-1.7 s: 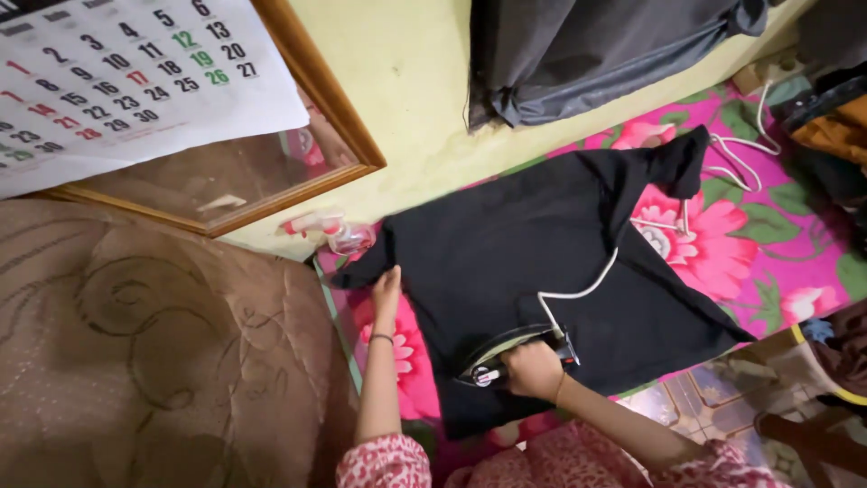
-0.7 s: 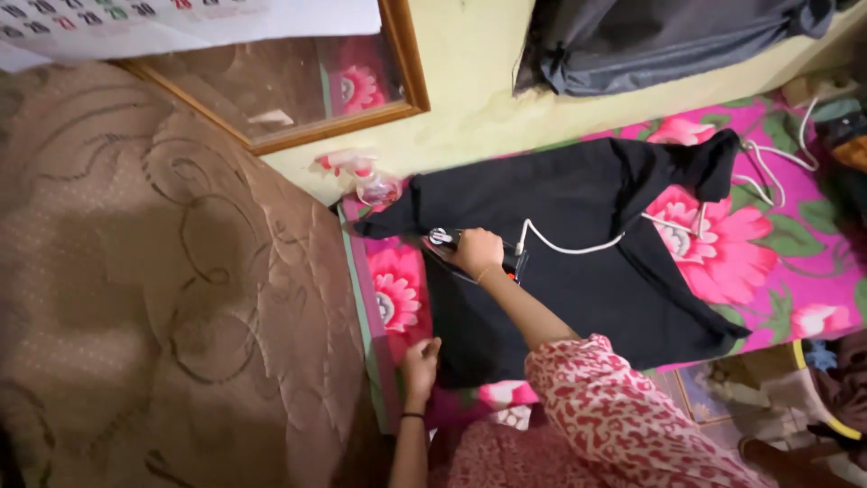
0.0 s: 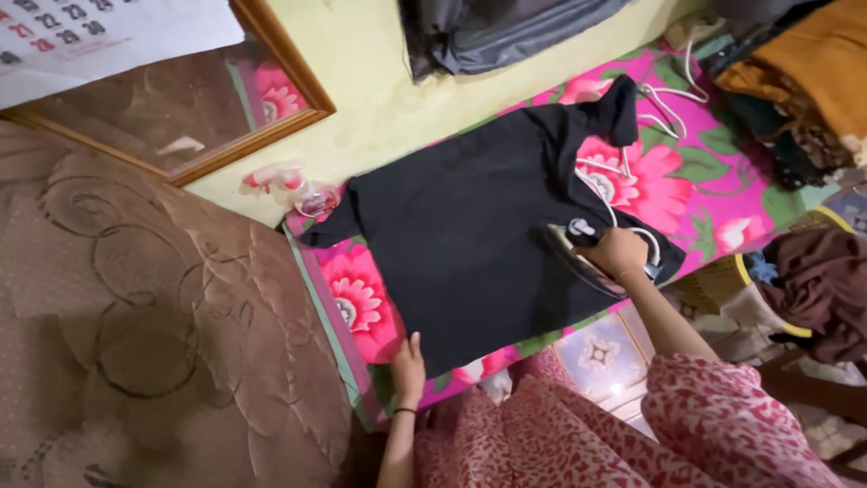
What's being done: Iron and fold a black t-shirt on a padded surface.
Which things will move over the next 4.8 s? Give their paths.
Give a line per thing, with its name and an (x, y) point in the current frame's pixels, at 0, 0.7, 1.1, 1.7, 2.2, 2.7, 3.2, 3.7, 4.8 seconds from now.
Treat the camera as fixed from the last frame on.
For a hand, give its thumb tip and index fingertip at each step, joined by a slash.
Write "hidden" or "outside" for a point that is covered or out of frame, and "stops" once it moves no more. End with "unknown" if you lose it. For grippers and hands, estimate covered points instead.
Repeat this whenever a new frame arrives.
black t-shirt: (474, 237) (489, 230) (493, 233) (501, 220) (501, 220) (501, 220) (501, 220) (501, 225) (610, 255)
black corded clothes iron: (599, 258) (510, 318) (651, 252) (602, 247) (663, 217) (793, 125) (782, 151) (771, 142) (771, 142)
left hand: (417, 334)/(414, 347) (413, 338)/(411, 353) (418, 340)/(411, 357) (480, 275)/(457, 253) (494, 298)/(454, 262) (491, 300)/(448, 266) (494, 300)/(452, 263) (520, 343)/(528, 319) (487, 182)/(484, 163)
right hand: (569, 257)/(598, 255) (485, 327)/(501, 318) (605, 249)/(632, 258) (552, 249)/(575, 250) (654, 235)/(659, 224) (772, 149)/(783, 144) (749, 176)/(764, 175) (622, 308)/(612, 304) (796, 399)/(780, 396)

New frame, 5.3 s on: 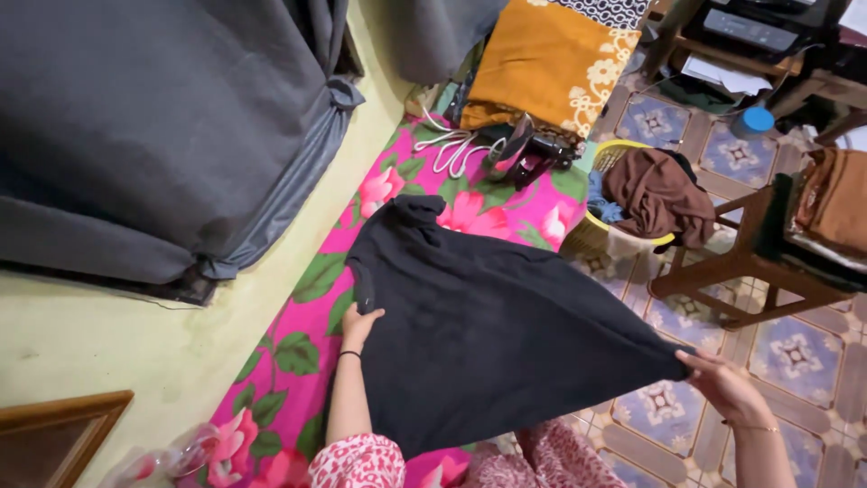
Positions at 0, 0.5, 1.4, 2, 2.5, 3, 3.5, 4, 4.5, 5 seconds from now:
black t-shirt: (474, 332) (492, 316) (485, 465) (373, 389) (377, 381) (378, 390) (384, 384) (386, 396) (390, 388) (398, 386)
left hand: (383, 311)/(365, 302) (278, 350)/(257, 338) outside (264, 470)/(221, 479) outside outside outside outside outside outside
right hand: (682, 352)/(676, 352) (703, 248)/(696, 241) (557, 198)/(557, 190) (434, 234)/(441, 211) (503, 280)/(516, 276) (473, 245)/(475, 242) (500, 270)/(499, 265) (506, 273)/(511, 268) (500, 275)/(502, 276) (513, 277)/(511, 273)

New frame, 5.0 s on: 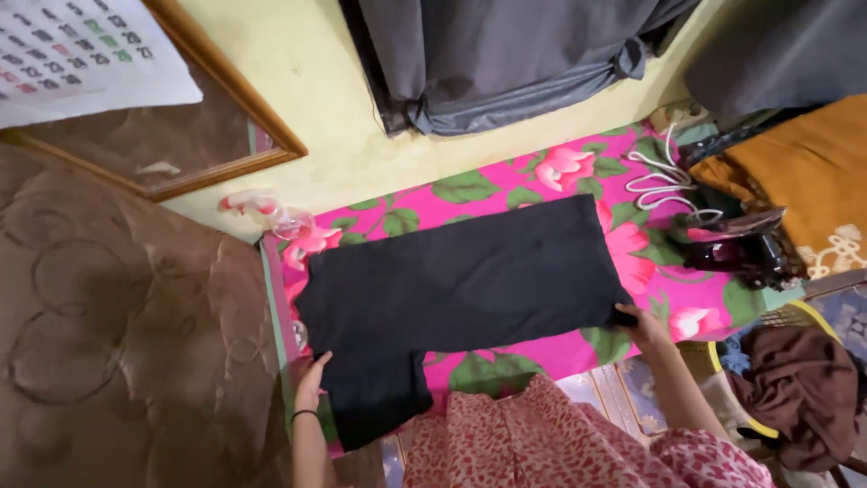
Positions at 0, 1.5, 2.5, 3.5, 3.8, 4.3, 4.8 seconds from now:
black t-shirt: (454, 287) (460, 252) (472, 255) (463, 251) (466, 257) (471, 256) (485, 248)
left hand: (332, 349)/(322, 349) (357, 221)/(351, 212) (380, 244)/(365, 225) (378, 374)/(352, 371) (376, 392)/(366, 392) (361, 385)/(368, 376) (361, 305)/(343, 302)
right hand: (620, 301)/(618, 297) (585, 160)/(588, 153) (547, 190)/(554, 169) (560, 310)/(576, 285) (460, 354)/(432, 338) (440, 335)/(423, 332) (431, 286)/(438, 288)

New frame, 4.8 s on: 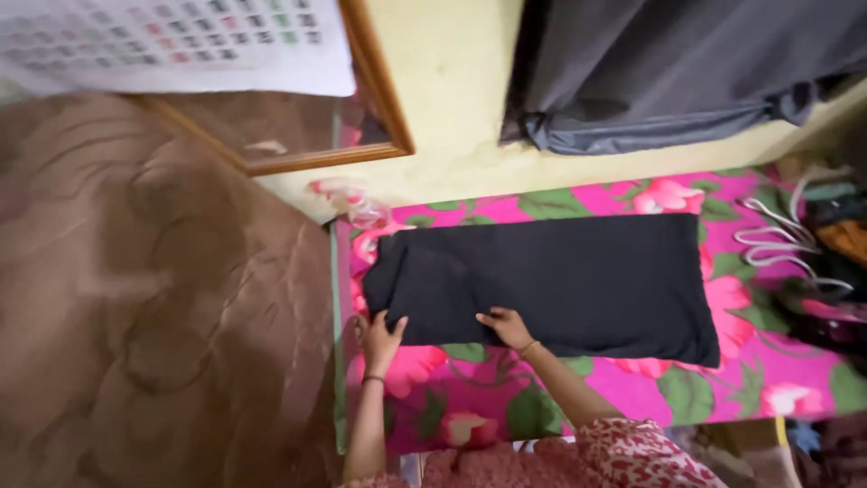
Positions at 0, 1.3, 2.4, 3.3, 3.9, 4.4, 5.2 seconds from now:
black t-shirt: (542, 285) (626, 271) (611, 273) (623, 279) (623, 279) (608, 280) (629, 275)
left hand: (403, 318)/(385, 311) (551, 317)/(539, 265) (542, 347)/(562, 319) (570, 309)/(550, 285) (556, 280)/(539, 251) (544, 282)/(546, 279) (525, 250)/(556, 250)
right hand: (478, 314)/(483, 316) (586, 278)/(569, 269) (675, 322)/(680, 312) (644, 311)/(663, 286) (638, 319)/(654, 290) (557, 342)/(537, 354) (590, 327)/(602, 317)

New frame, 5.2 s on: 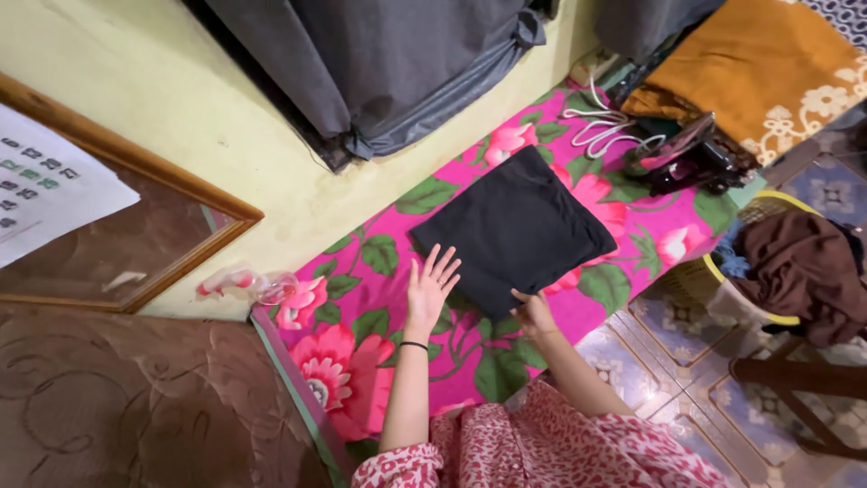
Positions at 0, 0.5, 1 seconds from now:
black t-shirt: (515, 230) (551, 288) (550, 285)
left hand: (414, 260)/(442, 245) (453, 296)/(445, 307) (482, 279)/(470, 282)
right hand: (514, 289)/(520, 275) (599, 342)/(601, 320) (586, 322)/(592, 325)

